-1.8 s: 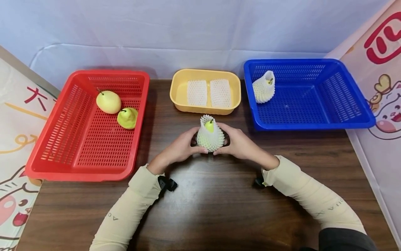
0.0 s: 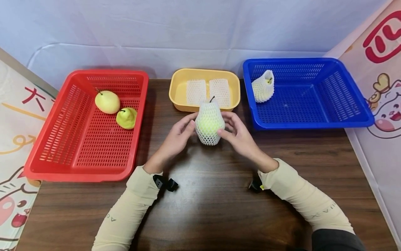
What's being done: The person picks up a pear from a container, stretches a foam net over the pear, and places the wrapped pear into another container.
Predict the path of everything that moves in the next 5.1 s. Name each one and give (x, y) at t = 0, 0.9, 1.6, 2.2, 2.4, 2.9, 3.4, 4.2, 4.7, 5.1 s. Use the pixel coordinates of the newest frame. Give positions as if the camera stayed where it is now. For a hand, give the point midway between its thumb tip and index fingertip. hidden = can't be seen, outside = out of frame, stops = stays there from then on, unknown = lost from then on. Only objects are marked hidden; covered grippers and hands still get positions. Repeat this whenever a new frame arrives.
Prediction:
pear wrapped in white foam net: (209, 123) (209, 120) (209, 118) (208, 118) (211, 118) (210, 119) (211, 120) (215, 122) (247, 101) (277, 73)
left hand: (203, 118) (201, 119) (200, 117) (204, 119) (203, 118) (205, 120) (204, 120) (202, 115) (220, 108) (250, 111)
right hand: (223, 122) (227, 119) (226, 116) (221, 118) (221, 118) (221, 121) (217, 123) (222, 122) (252, 101) (279, 73)

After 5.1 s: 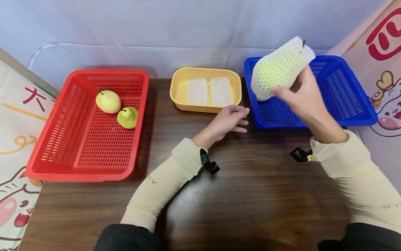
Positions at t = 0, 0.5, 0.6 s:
pear wrapped in white foam net: (279, 71) (308, 46) (303, 52)
left hand: (252, 110) (264, 116) (263, 116)
right hand: (281, 71) (309, 49) (305, 55)

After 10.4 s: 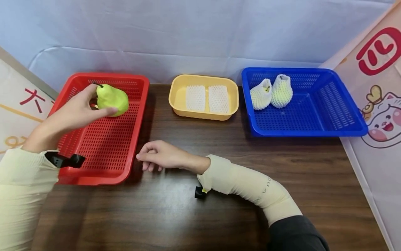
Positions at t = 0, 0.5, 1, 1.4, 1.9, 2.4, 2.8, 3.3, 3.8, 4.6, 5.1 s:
green pear: (113, 100) (129, 109) (157, 117) (170, 122) (181, 125) (194, 133) (203, 139) (205, 149) (206, 152) stops
left hand: (118, 102) (133, 113) (159, 118) (172, 124) (182, 128) (193, 132) (203, 138) (205, 146) (206, 150) (207, 151) (198, 140)
right hand: (143, 159) (163, 130) (174, 114) (183, 117) (193, 122) (204, 130) (212, 138) (213, 147) (213, 150) stops

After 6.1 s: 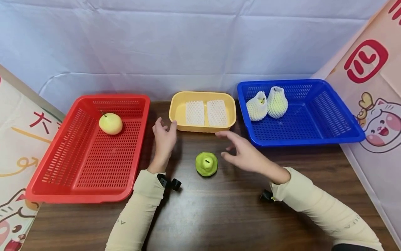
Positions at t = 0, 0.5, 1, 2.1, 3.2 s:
right hand: (223, 144) (226, 118) (226, 106) (221, 109) unknown

